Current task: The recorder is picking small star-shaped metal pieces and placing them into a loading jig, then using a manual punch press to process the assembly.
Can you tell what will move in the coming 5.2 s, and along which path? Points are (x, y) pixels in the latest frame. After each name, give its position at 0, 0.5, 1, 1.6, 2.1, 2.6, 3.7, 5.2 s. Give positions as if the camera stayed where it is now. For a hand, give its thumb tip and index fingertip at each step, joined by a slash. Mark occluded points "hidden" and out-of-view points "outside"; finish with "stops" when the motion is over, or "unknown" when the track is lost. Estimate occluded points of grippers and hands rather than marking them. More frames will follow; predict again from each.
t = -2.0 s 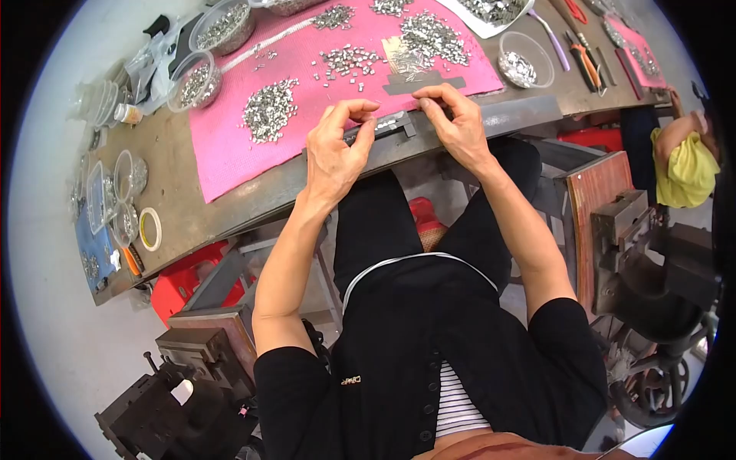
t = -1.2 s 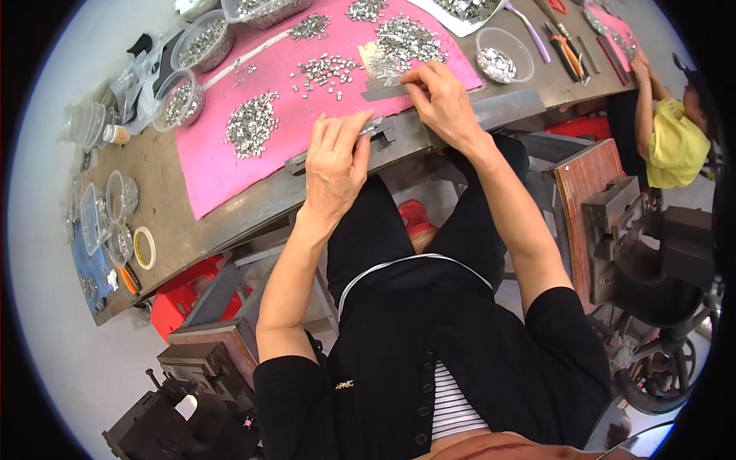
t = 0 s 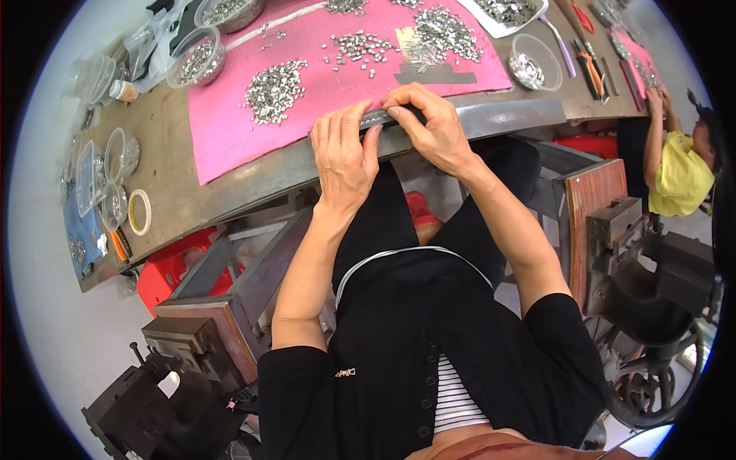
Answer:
handful of small silver metal pieces: hidden hidden hidden hidden hidden (234, 12) (238, 4) (269, 41)
left hand: (374, 127)/(365, 101) (380, 128)/(369, 102) (373, 125)/(362, 96) (271, 70)/(267, 51) (278, 66)/(286, 57) (266, 70)/(275, 65) (302, 92)/(300, 67) (304, 96)/(305, 72)
right hand: (392, 109)/(391, 105) (399, 112)/(397, 107) (393, 111)/(389, 106) (393, 85)/(381, 75) (305, 53)/(295, 51) (239, 22)/(235, 20) (223, 2)/outside (242, 25)/(262, 24)

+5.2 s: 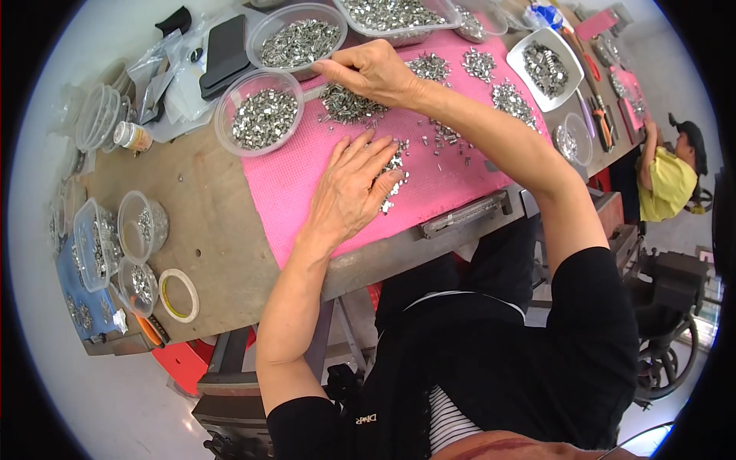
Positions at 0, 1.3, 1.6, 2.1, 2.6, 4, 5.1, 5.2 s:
long dark metal loading jig: (465, 215) (465, 215) (465, 215) (465, 215) (465, 215) (449, 215) (458, 210) (458, 210)
left hand: (400, 177)/(392, 145) (363, 123)/(349, 122) (352, 114)/(347, 112) (383, 137)/(379, 130) (415, 186)/(416, 181) (440, 230)/(429, 197) (331, 135)/(327, 131) (324, 122)/(317, 120)
right hand: (315, 75)/(333, 75) (393, 100)/(393, 93) (432, 161)/(432, 155) (432, 162)/(425, 157) (437, 158)/(435, 150) (460, 205)/(463, 199) (426, 119)/(419, 117) (403, 98)/(398, 95)

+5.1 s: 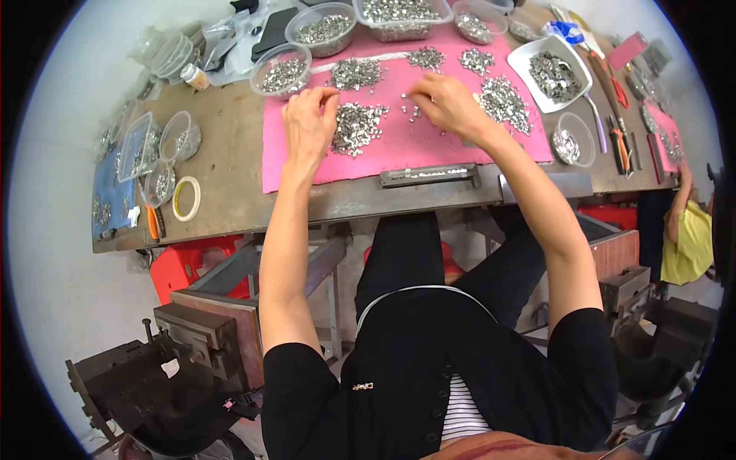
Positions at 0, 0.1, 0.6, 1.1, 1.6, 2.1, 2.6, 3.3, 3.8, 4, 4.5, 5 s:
left hand: (336, 97)/(334, 94) (334, 88)/(331, 86) (332, 89)/(325, 90) (328, 88)/(324, 84) (399, 162)/(399, 159) (412, 169)/(408, 164) (411, 169)/(407, 164) (414, 174)/(413, 167) (374, 88)/(370, 85) (375, 90)/(372, 87) (423, 170)/(422, 164) (425, 170)/(424, 165)
right hand: (416, 96)/(413, 95) (401, 79)/(400, 77) (378, 79)/(389, 74) (397, 96)/(403, 96) (430, 169)/(433, 163) (431, 170)/(434, 164) (430, 170)/(433, 165) (410, 97)/(404, 92) (387, 66)/(391, 66) (391, 72)/(396, 69) (443, 171)/(447, 162) (443, 169)/(441, 163)

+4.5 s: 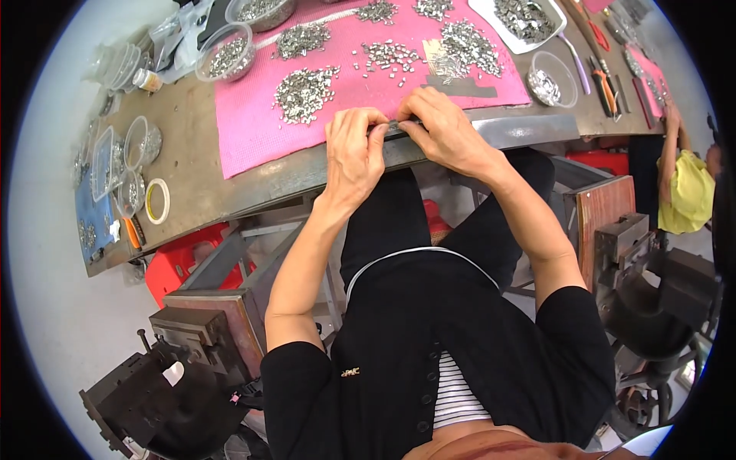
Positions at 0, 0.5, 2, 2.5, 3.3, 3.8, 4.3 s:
left hand: (382, 127)/(380, 121) (386, 127)/(383, 121) (304, 47)/(302, 45) (378, 116)/(376, 114) (395, 121)/(392, 118) (398, 141)/(395, 118) (385, 148)/(384, 125)
right hand: (405, 125)/(407, 115) (405, 122)/(402, 116) (322, 49)/(327, 43) (410, 121)/(412, 113) (442, 98)/(440, 94) (441, 99)/(438, 95) (439, 156)/(435, 119)

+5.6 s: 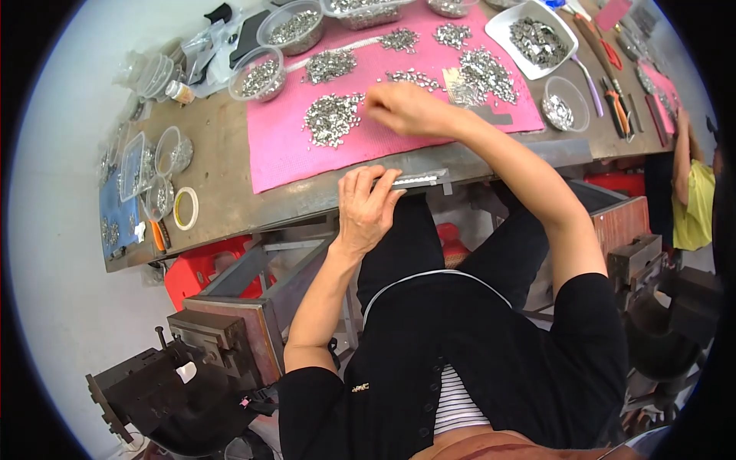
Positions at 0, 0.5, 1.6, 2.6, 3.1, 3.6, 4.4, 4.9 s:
long dark metal loading jig: (404, 181) (418, 153) (556, 177) (625, 258) (624, 266) (626, 267) (621, 263) (624, 259)
left hand: (397, 193)/(396, 171) (414, 163)/(411, 140) (544, 158)/(556, 129) (646, 260)/(649, 247) (616, 293)/(644, 261) (621, 297)/(648, 268) (622, 293)/(646, 263) (650, 254)/(666, 251)
right hand: (371, 115)/(371, 109) (442, 120)/(437, 107) (582, 241)/(603, 219) (619, 446)/outside (640, 442)/(635, 446) unknown

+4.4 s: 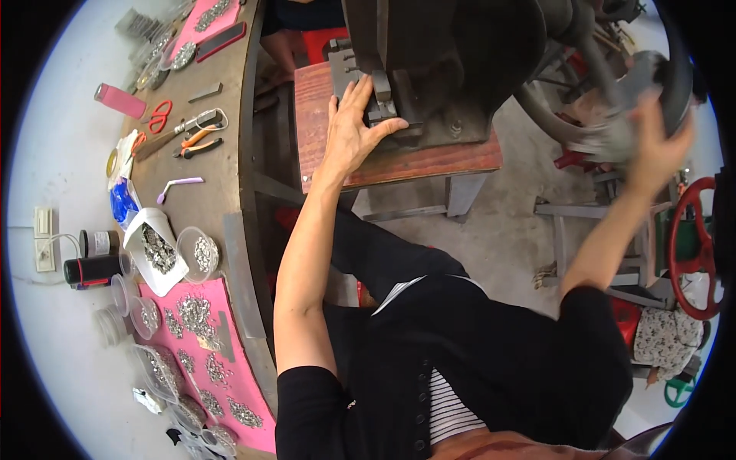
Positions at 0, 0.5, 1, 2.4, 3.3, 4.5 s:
long dark metal loading jig: (377, 106) (373, 96) (362, 126) (255, 358) (257, 366) (267, 387)
black punch press handwheel: (598, 71) (597, 60) (596, 46) stops
left hand: (406, 126)/(368, 76) (359, 68)/(354, 35) (358, 137)/(348, 121) (267, 379)/(253, 383) (271, 375)/(247, 387) (223, 321)/(214, 318)

